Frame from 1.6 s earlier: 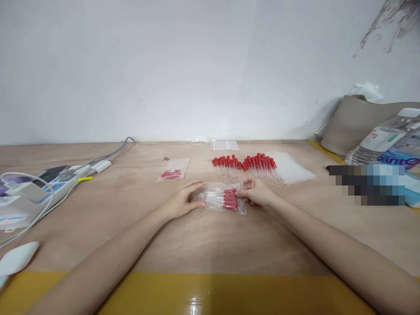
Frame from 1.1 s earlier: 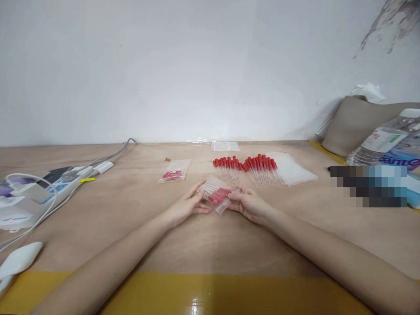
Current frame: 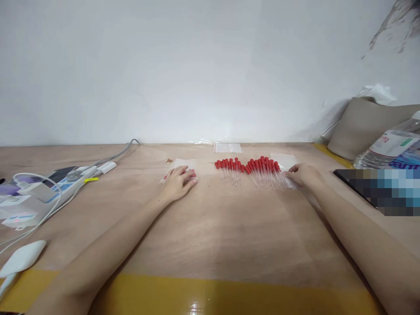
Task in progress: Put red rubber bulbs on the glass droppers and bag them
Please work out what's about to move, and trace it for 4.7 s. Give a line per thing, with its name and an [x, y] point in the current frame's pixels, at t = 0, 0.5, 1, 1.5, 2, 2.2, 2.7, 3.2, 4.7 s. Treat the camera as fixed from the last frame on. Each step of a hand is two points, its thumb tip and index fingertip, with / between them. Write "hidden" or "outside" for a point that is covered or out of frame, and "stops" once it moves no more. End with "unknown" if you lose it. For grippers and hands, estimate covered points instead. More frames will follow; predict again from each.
clear zip bag: [285, 169] [265, 172] [231, 207] [212, 199] [212, 199] [213, 199] [213, 199] [217, 201] [224, 202]
glass dropper with red bulb: hidden hidden hidden [286, 169] [246, 181] [245, 181] [245, 182] [231, 200] [223, 210]
left hand: [195, 180]/[194, 173] [199, 180]/[199, 175] [217, 202]/[213, 189] [203, 195]/[203, 187] [219, 212]/[222, 199] [218, 212]/[222, 200] [217, 210]/[222, 195] [219, 213]/[224, 194] [212, 214]/[207, 210]
right hand: [285, 175]/[289, 174] [263, 165]/[266, 169] [262, 166]/[263, 168] [279, 168]/[283, 164] [241, 180]/[250, 160] [241, 180]/[254, 165] [244, 178]/[252, 171] [239, 204]/[238, 198] [275, 169]/[275, 166]

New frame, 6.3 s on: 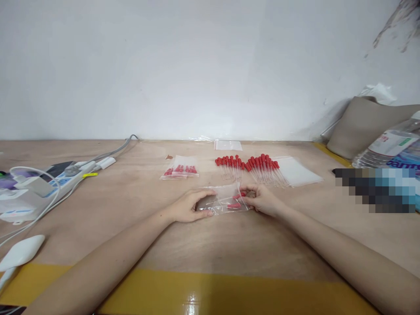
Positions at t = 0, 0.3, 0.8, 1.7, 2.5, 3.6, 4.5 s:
glass dropper with red bulb: [233, 198] [226, 203] [225, 205] [225, 205] hidden hidden hidden
glass dropper with red bulb: hidden hidden [283, 168] [260, 181] [231, 197] [224, 200] [224, 201]
left hand: [212, 215]/[219, 193] [212, 214]/[219, 193] [211, 215]/[220, 201] [212, 215]/[220, 201] [212, 215]/[220, 190] [212, 214]/[210, 204] [212, 215]/[217, 194]
right hand: [237, 200]/[238, 195] [238, 201]/[242, 205] [277, 167]/[280, 161] [257, 180]/[268, 171] [235, 197]/[234, 198] unknown

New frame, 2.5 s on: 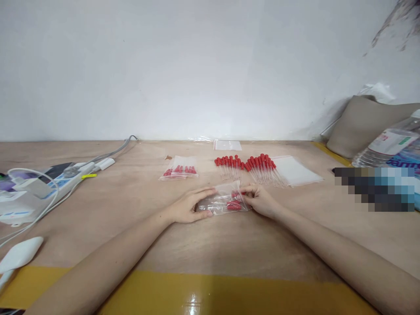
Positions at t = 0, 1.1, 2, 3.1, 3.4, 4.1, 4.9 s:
glass dropper with red bulb: hidden hidden [258, 179] [223, 198] [222, 195] [222, 194] hidden
glass dropper with red bulb: hidden hidden hidden [275, 170] [269, 164] [257, 179] [229, 191]
left hand: [211, 216]/[219, 190] [211, 215]/[209, 204] [211, 215]/[216, 195] [211, 215]/[217, 201] [211, 215]/[215, 203] [211, 216]/[215, 201] [212, 216]/[217, 194]

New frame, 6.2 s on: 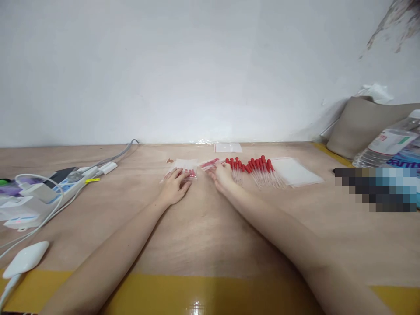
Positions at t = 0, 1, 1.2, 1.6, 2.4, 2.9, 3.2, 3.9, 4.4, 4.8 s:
clear zip bag: [207, 165] [199, 171] stops
clear zip bag: [297, 171] [289, 168] [291, 170] [228, 214] [229, 206] [230, 204] [230, 203] [227, 206] [230, 201] [232, 202]
glass dropper with red bulb: hidden hidden hidden hidden [269, 161] [260, 188] [248, 192] [235, 206] [236, 202] [232, 207]
left hand: [190, 183]/[190, 174] [194, 185]/[197, 175] [194, 185]/[196, 175] [216, 200]/[221, 192] [222, 215]/[225, 201] [222, 218]/[225, 200] [222, 217]/[226, 196] [222, 217]/[228, 197] [219, 215]/[226, 202] [220, 216]/[226, 203]
right hand: [216, 161]/[217, 161] [278, 172]/[282, 174] [283, 158]/[284, 162] [220, 191]/[222, 195] [264, 153]/[267, 151] [266, 176]/[271, 178] [259, 184]/[261, 185] [246, 204]/[247, 204] [247, 199]/[244, 201] [248, 202]/[252, 207]

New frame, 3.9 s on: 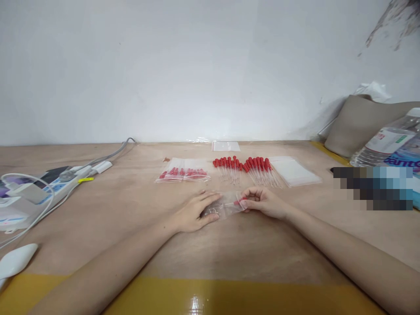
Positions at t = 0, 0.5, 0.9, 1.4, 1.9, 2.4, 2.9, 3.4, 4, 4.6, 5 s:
glass dropper with red bulb: hidden hidden hidden hidden [265, 169] [264, 165] [263, 182] [246, 195] [237, 200] [231, 202] [228, 205]
right hand: [242, 204]/[243, 203] [244, 199]/[241, 201] [244, 202]/[249, 207] [252, 181]/[252, 182] [257, 168]/[258, 166] [258, 164]/[259, 159] [260, 179]/[268, 164] [256, 184]/[260, 184] [246, 199]/[251, 196] [241, 200]/[245, 202] [239, 198]/[246, 202]

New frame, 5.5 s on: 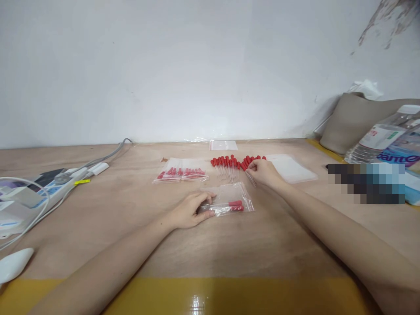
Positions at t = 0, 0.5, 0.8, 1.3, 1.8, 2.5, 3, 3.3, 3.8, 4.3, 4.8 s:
glass dropper with red bulb: hidden [250, 168] [260, 177] [244, 189] [235, 195] [225, 201] [225, 202] [225, 201] hidden hidden hidden
glass dropper with red bulb: hidden hidden hidden hidden hidden [261, 167] [257, 164] [258, 179] [235, 194] [226, 197] [225, 197]
left hand: [214, 214]/[212, 207] [213, 214]/[212, 207] [213, 214]/[218, 201] [214, 213]/[219, 195] [214, 214]/[219, 195] [214, 214]/[220, 199] [214, 215]/[221, 200] [214, 214]/[222, 200] [215, 214]/[221, 194] [215, 213]/[221, 194] [214, 215]/[220, 202]
right hand: [248, 171]/[249, 173] [244, 167]/[246, 169] [258, 168]/[264, 161] [250, 187]/[250, 185] [239, 197]/[243, 194] [255, 166]/[257, 164] [255, 161]/[261, 149] [258, 177]/[266, 170] [244, 191]/[247, 188] [241, 194]/[235, 194] [258, 157]/[260, 155]

